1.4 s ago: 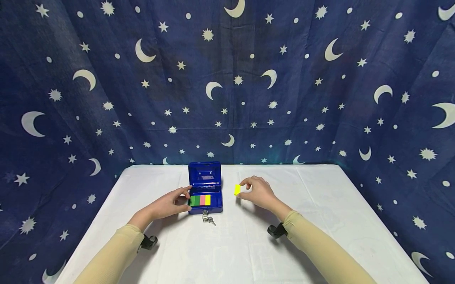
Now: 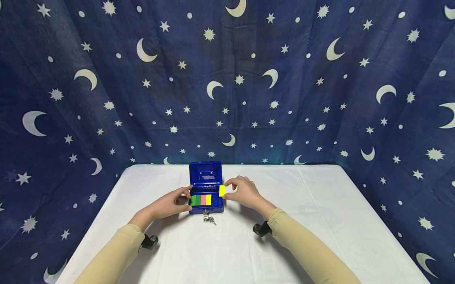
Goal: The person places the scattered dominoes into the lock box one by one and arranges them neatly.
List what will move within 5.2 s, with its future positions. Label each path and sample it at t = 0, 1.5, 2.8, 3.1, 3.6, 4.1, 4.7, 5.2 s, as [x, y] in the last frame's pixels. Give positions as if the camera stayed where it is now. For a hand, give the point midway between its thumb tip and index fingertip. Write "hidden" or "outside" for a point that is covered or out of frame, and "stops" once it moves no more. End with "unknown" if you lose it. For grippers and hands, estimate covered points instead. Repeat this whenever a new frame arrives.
yellow domino: [223, 191] [215, 192] [214, 196] stops
right hand: [225, 193] [217, 194] [216, 199] stops

